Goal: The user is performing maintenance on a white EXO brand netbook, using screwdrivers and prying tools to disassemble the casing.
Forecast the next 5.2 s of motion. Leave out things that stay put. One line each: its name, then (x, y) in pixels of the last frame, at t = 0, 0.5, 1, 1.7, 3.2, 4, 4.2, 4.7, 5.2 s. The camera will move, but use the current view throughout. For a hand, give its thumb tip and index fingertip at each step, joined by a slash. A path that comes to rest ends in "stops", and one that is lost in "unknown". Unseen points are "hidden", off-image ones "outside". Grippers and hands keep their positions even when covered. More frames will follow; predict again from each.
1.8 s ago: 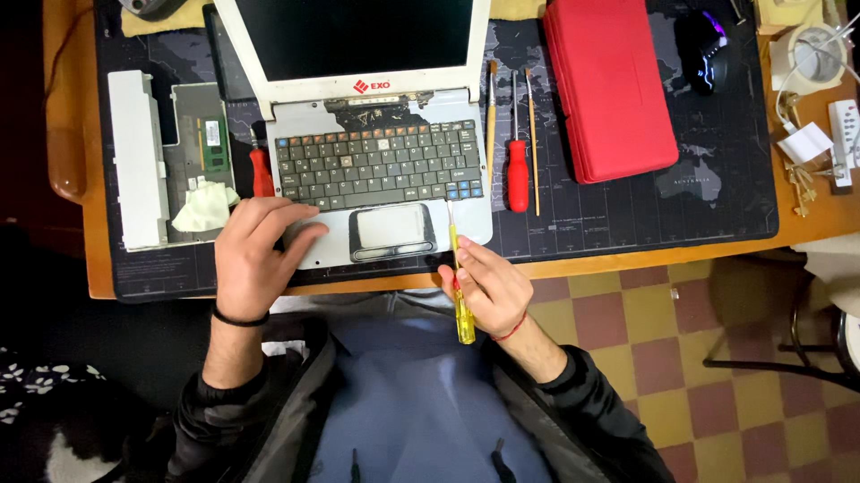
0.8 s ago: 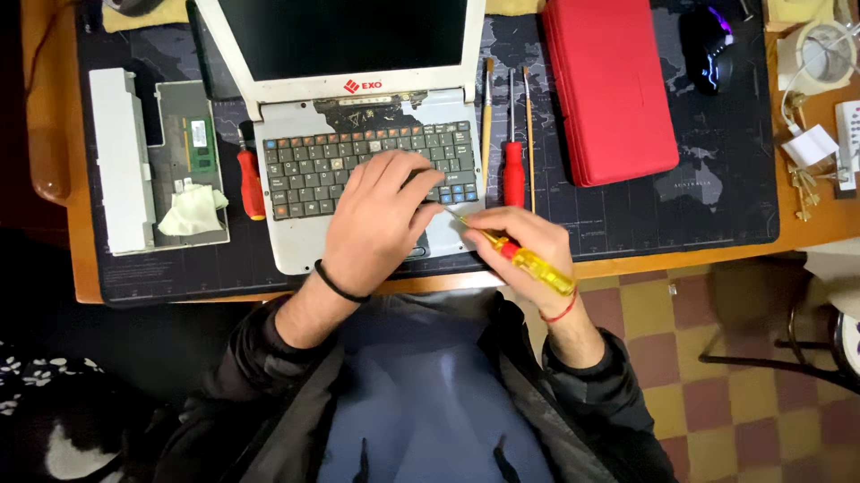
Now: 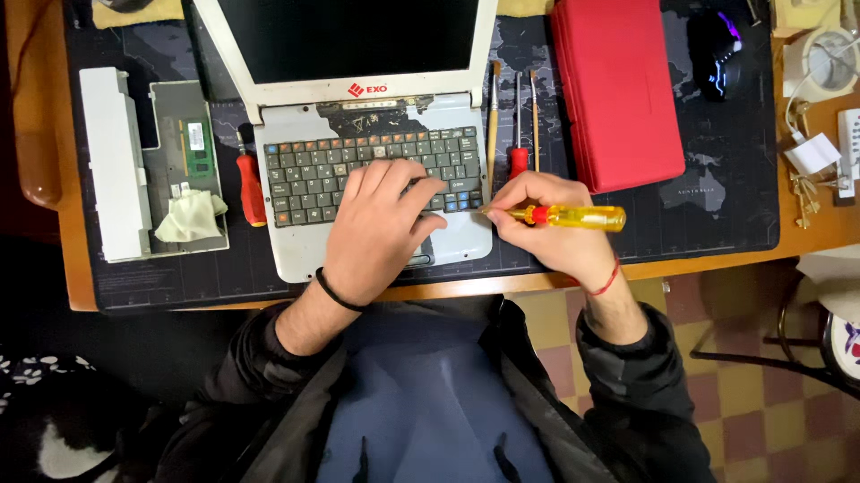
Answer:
yellow flathead screwdriver: (548, 216) (549, 191) (546, 194) (496, 277) (458, 288) (495, 264) (531, 224) (434, 194) (414, 241)
left hand: (445, 218)/(440, 185) (444, 219)/(439, 179) (444, 220)/(437, 182) (445, 221)/(440, 176) (341, 210)/(329, 197) (333, 207)/(330, 201) (334, 206)/(329, 202) (287, 211)/(292, 207) (298, 214)/(298, 209)
right hand: (493, 215)/(497, 211) (492, 203)/(497, 199) (487, 206)/(492, 201) (464, 241)/(470, 246) (436, 252)/(438, 246) (463, 246)/(460, 231) (499, 207)/(472, 208) (398, 196)/(393, 206) (382, 239)/(380, 239)

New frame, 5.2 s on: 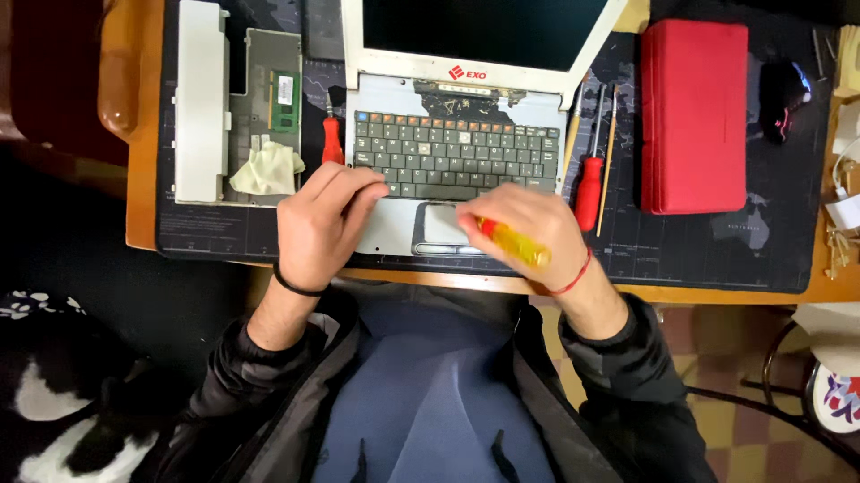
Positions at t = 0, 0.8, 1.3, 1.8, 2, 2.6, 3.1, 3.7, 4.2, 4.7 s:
yellow flathead screwdriver: (494, 231) (505, 227) (448, 244) (435, 277) (433, 279) (440, 279) (487, 220) (419, 262) (404, 281) (472, 208)
left hand: (385, 186)/(385, 180) (385, 186)/(383, 182) (383, 183)/(383, 181) (383, 183)/(381, 177) (381, 183)/(381, 178) (377, 183)/(381, 181) (353, 195)/(364, 197) (363, 219)/(360, 231) stops
right hand: (462, 224)/(460, 224) (464, 206)/(460, 212) (419, 227)/(427, 220) (409, 248)/(415, 228) (405, 256)/(416, 229) (414, 258)/(418, 232) (449, 207)/(431, 204) (395, 241)/(396, 227) (383, 264)/(384, 230) (419, 204)/(413, 198)

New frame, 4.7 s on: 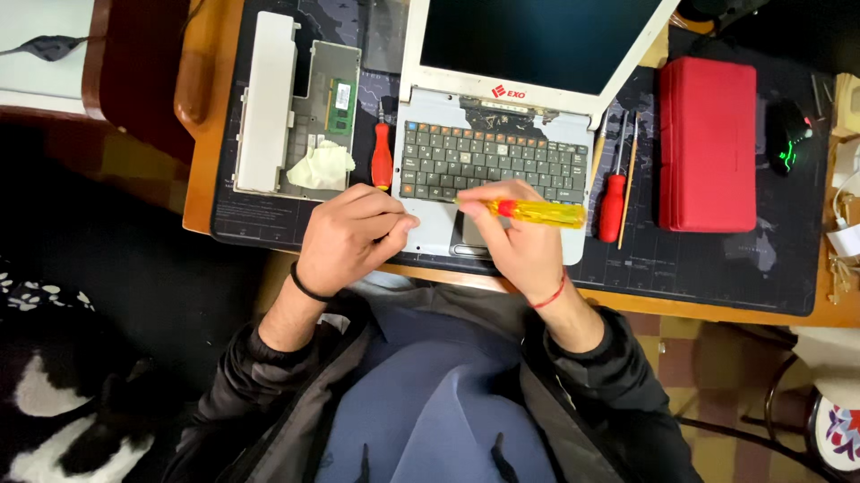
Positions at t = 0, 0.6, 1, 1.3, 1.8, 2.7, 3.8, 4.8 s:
yellow flathead screwdriver: (515, 209) (448, 255) (431, 275) (428, 275) (458, 262) (453, 171) (433, 271) (531, 224)
left hand: (409, 217)/(404, 231) (407, 218)/(403, 231) (407, 219)/(407, 226) (407, 222)/(406, 230) (405, 222)/(399, 228) (405, 225)/(404, 231) (399, 220)/(392, 237) (412, 208)/(424, 188)
right hand: (465, 204)/(461, 198) (425, 226)/(425, 216) (421, 259)/(422, 229) (413, 258)/(421, 230) (435, 248)/(438, 221) (428, 183)/(439, 191) (414, 248)/(412, 225) (493, 215)/(487, 202)

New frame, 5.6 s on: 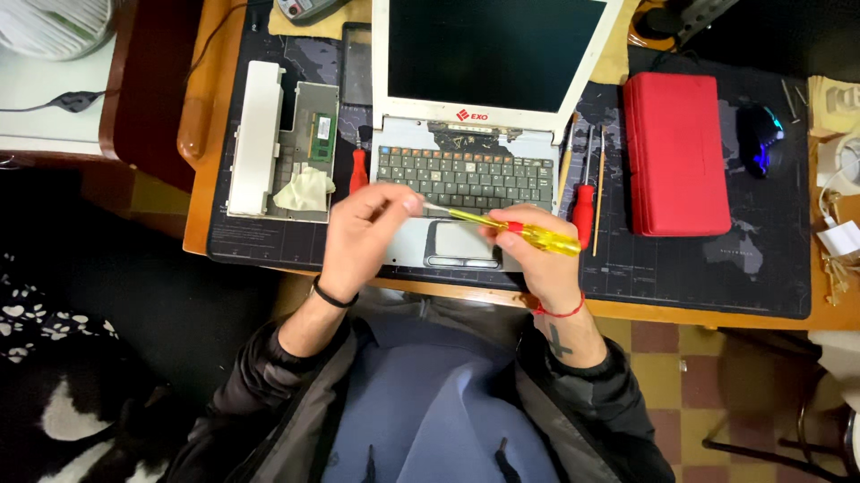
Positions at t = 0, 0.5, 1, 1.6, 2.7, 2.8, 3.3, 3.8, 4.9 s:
yellow flathead screwdriver: (508, 227) (526, 221) (503, 217) (499, 210) (505, 204) (534, 197) (493, 216) (596, 189) (596, 179)
left hand: (415, 193)/(423, 200) (424, 200)/(426, 175) (428, 190)/(423, 197) (447, 207)/(443, 192) (404, 175)/(413, 181) (375, 161)/(388, 166) (426, 191)/(429, 190) (393, 182)/(400, 173) (388, 188)/(402, 180)
right hand: (491, 234)/(491, 217) (506, 228)/(513, 205) (508, 230)/(505, 205) (514, 221)/(520, 202) (528, 213)/(524, 201) (552, 212)/(553, 194) (510, 226)/(510, 212) (598, 212)/(588, 211) (587, 203)/(586, 203)

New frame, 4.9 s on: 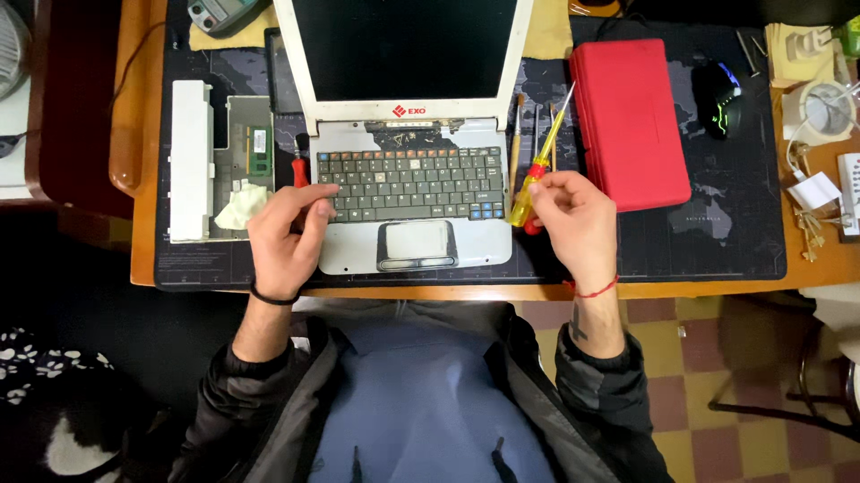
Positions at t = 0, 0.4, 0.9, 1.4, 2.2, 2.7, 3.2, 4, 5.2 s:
short red screwdriver with yellow cap: (300, 172) (300, 172) (300, 172) (300, 172) (300, 172) (291, 188) (423, 204) (462, 201) (536, 213)
long red-handled screwdriver: (535, 150) (535, 150) (535, 150) (557, 165) (570, 171) stops
left hand: (322, 198)/(336, 188) (322, 195)/(338, 185) (321, 194)/(336, 185) (307, 193)/(324, 185) (304, 216)/(302, 172) (302, 221)/(289, 160) (410, 255)/(386, 180) (398, 200)/(402, 192) (381, 187)/(393, 182)
right hand: (535, 188)/(536, 187) (534, 187)/(541, 187) (523, 190)/(538, 193) (532, 182)/(545, 176) (435, 235)/(429, 236) (440, 224)/(432, 224) (420, 217)/(424, 201) (469, 213)/(482, 186) (531, 215)/(538, 201)

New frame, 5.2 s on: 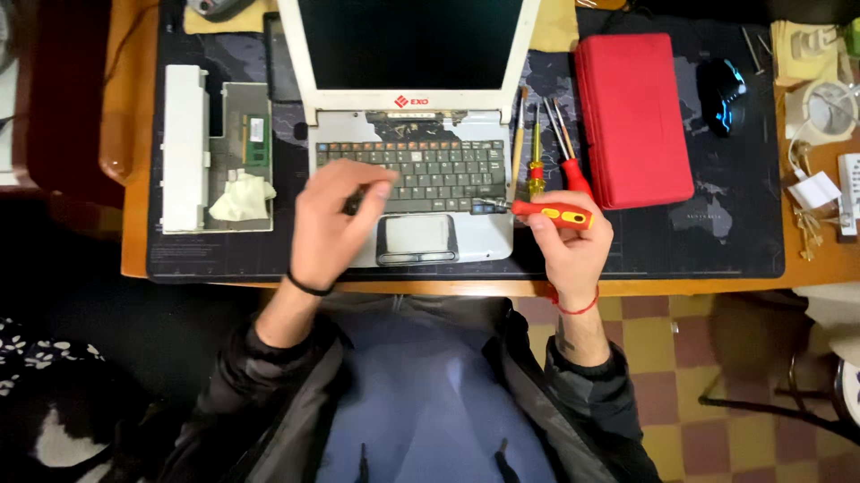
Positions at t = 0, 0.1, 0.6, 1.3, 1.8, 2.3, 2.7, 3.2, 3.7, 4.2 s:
short red screwdriver with yellow cap: (540, 211) (543, 216) (544, 229) (520, 240) (518, 252) (544, 221) (540, 213) (513, 232) (512, 254) (506, 263)
left hand: (384, 182)/(397, 177) (365, 182)/(377, 175) (363, 204)/(373, 194) (384, 202)/(386, 180) (387, 204)/(388, 181) stops
right hand: (535, 213)/(542, 198) (540, 218)/(548, 203) (529, 231)/(531, 220) (517, 237)/(506, 229) (502, 253)/(502, 236) (530, 224)/(527, 213) (526, 219)/(523, 207) (516, 228)/(505, 224) (495, 254)/(497, 236) (497, 254)/(495, 241)

